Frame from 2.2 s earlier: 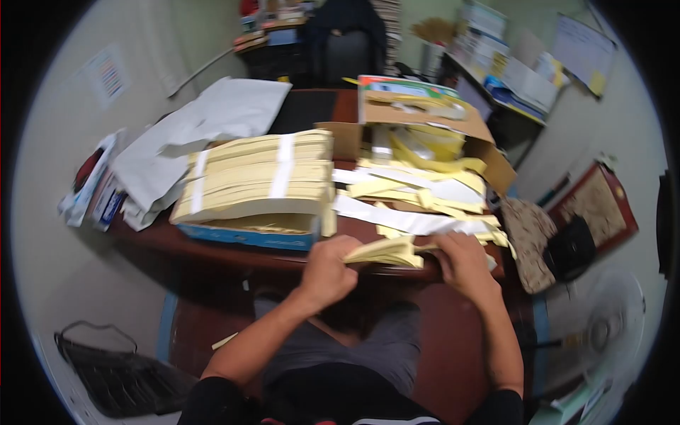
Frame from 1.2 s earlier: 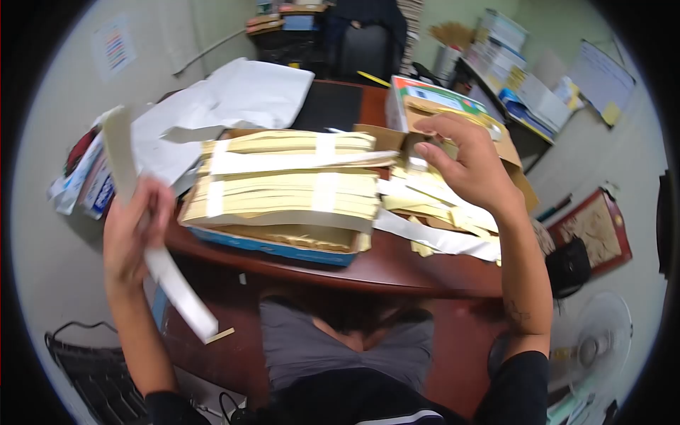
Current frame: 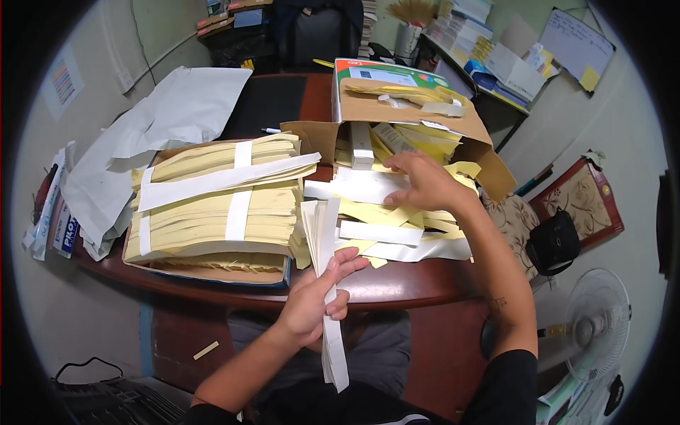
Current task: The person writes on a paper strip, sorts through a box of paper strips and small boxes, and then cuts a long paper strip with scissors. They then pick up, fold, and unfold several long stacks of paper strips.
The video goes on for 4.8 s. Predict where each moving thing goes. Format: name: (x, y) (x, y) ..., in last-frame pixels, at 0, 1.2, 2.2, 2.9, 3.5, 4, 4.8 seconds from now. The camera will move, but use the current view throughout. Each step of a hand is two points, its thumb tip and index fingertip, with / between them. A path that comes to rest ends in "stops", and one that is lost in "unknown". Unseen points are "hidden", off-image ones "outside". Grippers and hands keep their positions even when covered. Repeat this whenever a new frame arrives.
bundle of white and yellow paper strips: (327, 289) (326, 292) (406, 250) (435, 259) (390, 272) (412, 281) (427, 279)
left hand: (331, 259)/(354, 252) (329, 256)/(346, 247) (460, 303)/(446, 237) (475, 277)/(461, 259) (449, 273)/(440, 259) (380, 309)/(389, 270) (376, 298)/(380, 249)
right hand: (392, 200)/(389, 165) (398, 186)/(389, 171) (402, 245)/(380, 199) (435, 254)/(424, 212) (441, 295)/(441, 273) (443, 290)/(443, 270) (469, 296)/(481, 265)

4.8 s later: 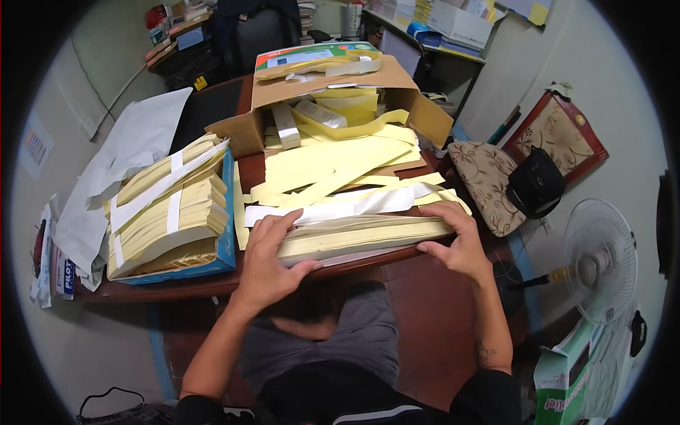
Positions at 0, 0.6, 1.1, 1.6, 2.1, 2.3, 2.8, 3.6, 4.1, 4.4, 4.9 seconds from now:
bundle of white and yellow paper strips: (361, 236) (354, 231) (349, 238) (346, 238) (342, 243) (343, 242) (180, 211) (166, 181) stops
left hand: (314, 264)/(301, 214) (292, 262)/(287, 241) (338, 254)/(337, 233) (290, 261)/(283, 245) (297, 265)/(290, 247) (293, 265)/(284, 248) (116, 244)/(114, 231) (86, 210)/(78, 209) (312, 200)/(294, 166) (309, 216)/(314, 191) (292, 226)/(304, 201)
right hand: (420, 247)/(424, 211) (420, 238)/(416, 217) (352, 253)/(347, 230) (411, 238)/(411, 222) (414, 240)/(409, 222) (416, 239)/(415, 225) (264, 188)/(266, 166) (254, 114)/(276, 123) (335, 157)/(321, 138) (322, 171)/(313, 140) (323, 192)/(307, 147)

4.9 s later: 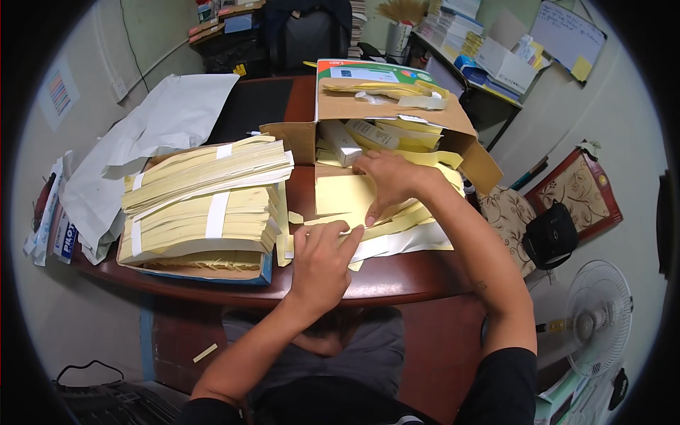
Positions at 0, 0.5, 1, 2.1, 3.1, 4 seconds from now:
bundle of yellow paper strips: (382, 197) (383, 207) (428, 96) (405, 280) (395, 265) (375, 266)
left hand: (342, 252)/(360, 230) (339, 255)/(355, 235) (344, 222)/(356, 215) (388, 317)/(383, 309) (339, 295)/(341, 267) (339, 296)/(338, 270)
right hand: (372, 221)/(361, 170) (378, 223)/(370, 201) (407, 82)/(407, 58) (403, 307)/(396, 285) (461, 278)/(463, 262) (414, 286)/(398, 276)

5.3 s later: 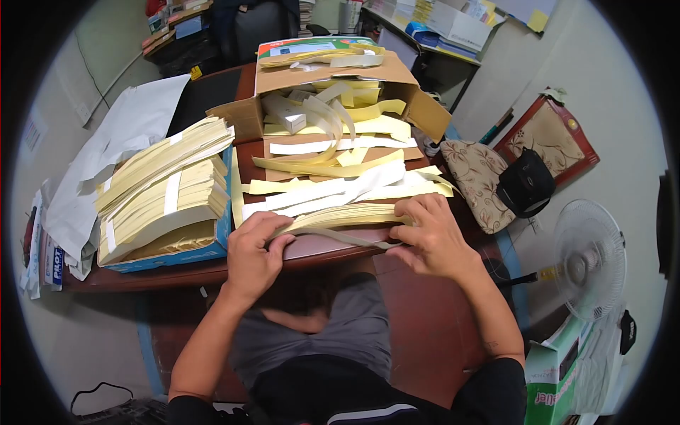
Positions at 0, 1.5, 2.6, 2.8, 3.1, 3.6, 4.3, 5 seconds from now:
bundle of yellow paper strips: (345, 218) (361, 220) (346, 224) (349, 224) (356, 219) (345, 228) (354, 223) (288, 228)
left hand: (288, 236)/(288, 221) (289, 234)/(290, 221) (287, 242)/(288, 226) (289, 245)/(289, 227) (292, 242)/(291, 226) (291, 253)/(276, 218) (294, 243)/(288, 231) (190, 274)/(177, 255)
right hand: (396, 252)/(400, 237) (428, 233)/(437, 235) (416, 223)/(404, 205) (421, 223)/(412, 203) (428, 217)/(427, 201) (420, 227)/(419, 212) (425, 222)/(425, 209) (400, 204)/(398, 193)

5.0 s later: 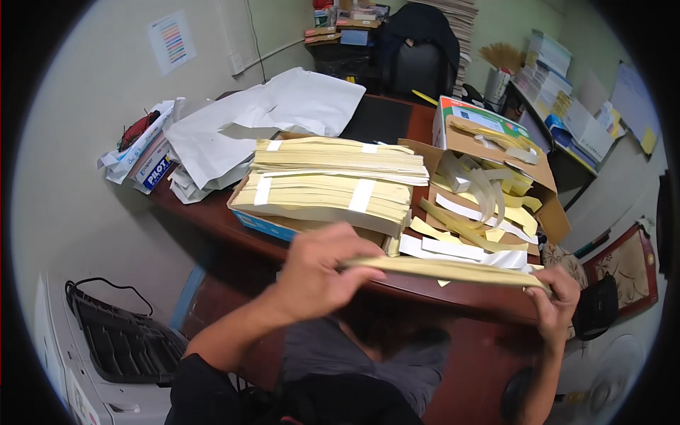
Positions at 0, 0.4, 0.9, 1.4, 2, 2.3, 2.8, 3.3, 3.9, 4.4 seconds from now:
bundle of yellow paper strips: (441, 271) (343, 173) (334, 170) stops
wide folded white and yellow sheets: hidden hidden hidden hidden hidden hidden (503, 184) (495, 187) (512, 215) (515, 238)
small white carton: (454, 172) (454, 172) (454, 172) (454, 172) (454, 172) (454, 172) (454, 172) (454, 172) (436, 189) (436, 195)
small white carton with printed text: hidden hidden hidden hidden hidden (471, 168) (471, 168) (471, 168) (471, 209) (469, 227)
small white carton: hidden hidden hidden hidden hidden hidden hidden (475, 166) (476, 186) (473, 199)
single white paper strip: hidden hidden hidden (494, 228) (476, 260) (465, 269) stops
left hand: (376, 273)/(376, 253) (270, 168)/(266, 160) (265, 170)/(250, 155) (439, 285)/(447, 271) (472, 283)/(483, 262) (462, 282)/(464, 256) (461, 266)/(458, 228) (461, 265)/(459, 229) (456, 263)/(456, 224) (440, 256)/(451, 218)
right hand: (530, 287)/(532, 279) (416, 180)/(419, 178) (417, 167)/(433, 180) (495, 249)/(492, 242) (489, 279)/(480, 268) (511, 208)/(505, 197) (512, 198)/(531, 181) (513, 214)/(508, 207) (534, 255)/(529, 253) (540, 283)/(538, 279)

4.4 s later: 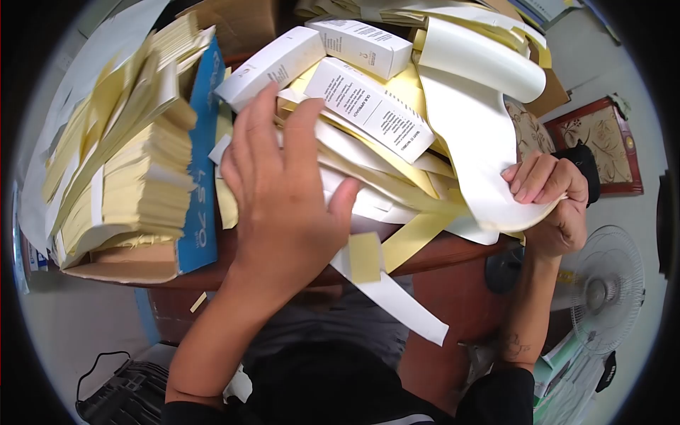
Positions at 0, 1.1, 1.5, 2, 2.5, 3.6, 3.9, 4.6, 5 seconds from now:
wide folded white and yellow sheets: (478, 112) (473, 88) (473, 88) (475, 88) (446, 73) hidden hidden (499, 406) (472, 360)
small white carton with printed text: (370, 108) (359, 91) stops
left hand: (325, 183)/(317, 103) (328, 173)/(297, 95) (361, 233)/(361, 147) (389, 232)/(408, 139) (392, 248)/(406, 152) (397, 251)/(405, 158) (409, 265)/(399, 159) outside/(515, 375) (482, 415)/(497, 383)
right hand: (546, 210)/(543, 205) (387, 335)/(394, 285) (437, 245)/(431, 220) (534, 73)/(527, 54) (479, 74)/(479, 53) unknown

